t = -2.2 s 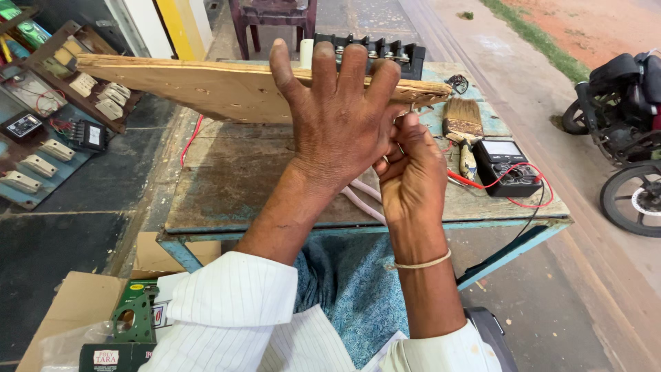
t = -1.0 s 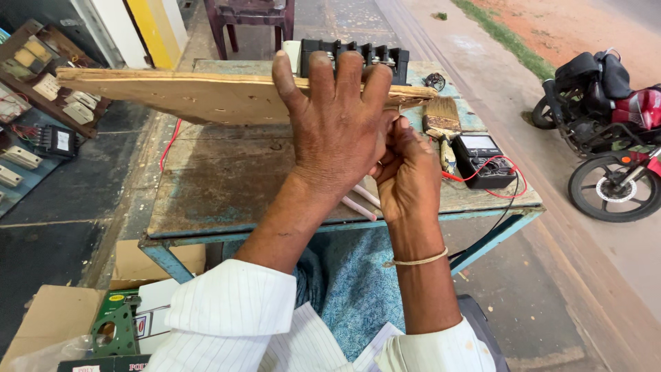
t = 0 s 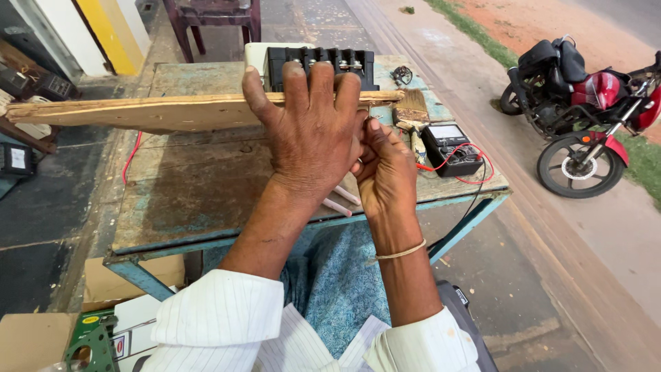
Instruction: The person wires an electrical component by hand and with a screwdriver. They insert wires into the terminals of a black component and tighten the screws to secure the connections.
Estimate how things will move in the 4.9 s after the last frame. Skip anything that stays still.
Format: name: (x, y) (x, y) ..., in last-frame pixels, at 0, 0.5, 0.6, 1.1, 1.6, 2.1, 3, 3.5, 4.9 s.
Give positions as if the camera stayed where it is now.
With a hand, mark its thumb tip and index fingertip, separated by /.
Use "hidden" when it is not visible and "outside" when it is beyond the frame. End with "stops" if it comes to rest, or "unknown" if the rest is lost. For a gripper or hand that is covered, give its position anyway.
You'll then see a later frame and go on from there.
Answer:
plywood board with mounted electrical components: (212, 112) (213, 112) (213, 113) (212, 112) (215, 113) (220, 112) (226, 113) stops
left hand: (358, 109)/(338, 94) (348, 110)/(335, 98) (344, 112)/(336, 98) (337, 105)/(335, 97) (342, 101)/(338, 99) (339, 105)/(340, 95) (334, 111)/(338, 94) (339, 113)/(341, 95) (341, 120)/(343, 95)
right hand: (380, 119)/(366, 124) (375, 120)/(362, 126) (374, 120)/(362, 127) (381, 124)/(361, 129) (381, 125)/(361, 131) (384, 124)/(366, 129) (372, 121)/(359, 135) (369, 123)/(356, 138) (374, 122)/(363, 128)

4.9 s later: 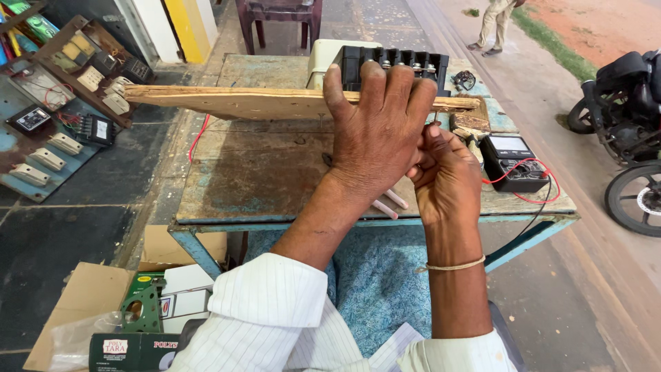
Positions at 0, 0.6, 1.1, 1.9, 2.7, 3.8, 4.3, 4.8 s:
plywood board with mounted electrical components: (297, 104) (297, 104) (297, 106) (295, 106) (297, 69) hidden hidden hidden
pink-handled pliers: (380, 197) (380, 197) (380, 197) (380, 197) (380, 197) (334, 155) (312, 129) (316, 132)
left hand: (406, 119)/(414, 94) (407, 111)/(413, 92) (405, 105)/(410, 95) (391, 107)/(410, 95) (393, 63)/(415, 25) unknown
right hand: (440, 125)/(426, 129) (437, 134)/(430, 128) (444, 125)/(430, 124) (449, 167)/(439, 169) (413, 144)/(411, 143) (331, 180)/(318, 157) (326, 148)/(305, 130) (320, 149)/(313, 139)

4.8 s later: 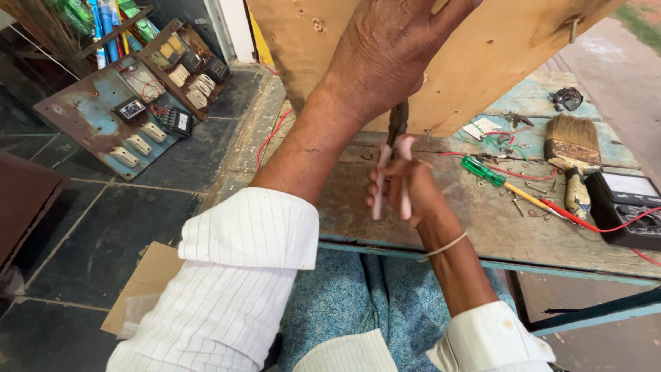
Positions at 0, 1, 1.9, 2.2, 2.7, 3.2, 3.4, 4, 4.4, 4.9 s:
pink-handled pliers: (395, 157) (393, 152) (392, 150) (393, 147) (399, 146) (396, 167) (388, 175) (395, 187) stops
right hand: (386, 164)/(380, 151) (390, 164)/(374, 141) (391, 156)/(375, 143) (389, 154)/(374, 136) (387, 166)/(397, 148) (395, 191)/(408, 158) (387, 183)/(402, 172) (406, 90)/(396, 89) (412, 93)/(397, 93) (412, 92)/(399, 92)

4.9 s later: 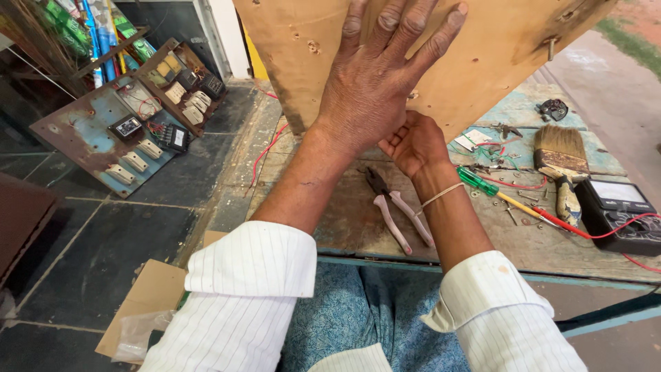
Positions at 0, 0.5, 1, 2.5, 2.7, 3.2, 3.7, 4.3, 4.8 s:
plywood board with mounted electrical components: (415, 68) (415, 67) (417, 66) (403, 56) stops
pink-handled pliers: (391, 204) (391, 204) (391, 204) (411, 161) (413, 158) (425, 161) (399, 175) (418, 159) (416, 160)
right hand: (404, 112)/(391, 112) (421, 100)/(408, 106) (417, 96)/(411, 97) (416, 188)/(387, 148) (422, 187)/(390, 148) (434, 181)/(396, 146) (398, 194)/(393, 171) (427, 180)/(398, 142) (423, 186)/(402, 141)

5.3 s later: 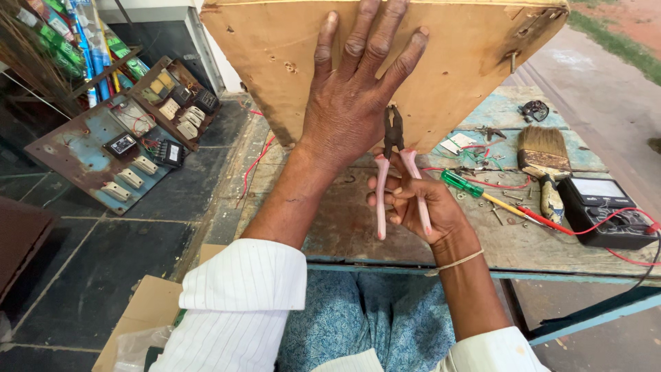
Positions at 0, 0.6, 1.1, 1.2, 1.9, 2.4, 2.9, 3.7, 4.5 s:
pink-handled pliers: (397, 167) (386, 178) (397, 168) (397, 161) (396, 165) (393, 159) (394, 166) (385, 212) (385, 212)
right hand: (404, 190)/(379, 156) (390, 192)/(373, 169) (399, 187)/(381, 153) (390, 196)/(388, 168) (408, 182)/(378, 150) (385, 193)/(388, 178) (395, 186)/(381, 155) (392, 148)/(384, 152) (398, 110)/(390, 110)

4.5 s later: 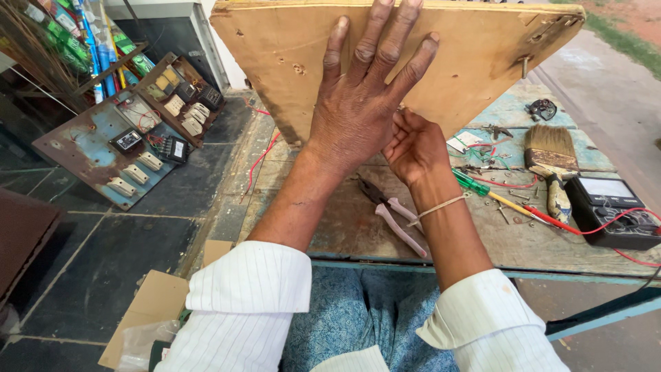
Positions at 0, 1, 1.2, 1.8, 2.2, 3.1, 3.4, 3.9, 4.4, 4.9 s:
plywood board with mounted electrical components: (386, 72) (388, 73) (389, 71) (379, 81) (379, 81) (378, 105) (378, 154) (355, 237) (345, 235) (348, 236)
left hand: (386, 90)/(428, 39) (390, 91)/(431, 37) (391, 94)/(432, 38) (378, 91)/(427, 36) (373, 93)/(427, 34) (400, 91)/(426, 60) (402, 169)/(408, 143) (371, 327)/(367, 307) (380, 335)/(383, 310) (393, 328)/(391, 307)
right hand: (407, 107)/(399, 107) (403, 108)/(398, 105) (409, 111)/(404, 110) (476, 202)/(490, 205) (460, 200)/(467, 203) (470, 189)/(476, 175) (564, 167)/(528, 163) (430, 226)/(451, 189) (382, 264)/(425, 206) (394, 266)/(426, 208)

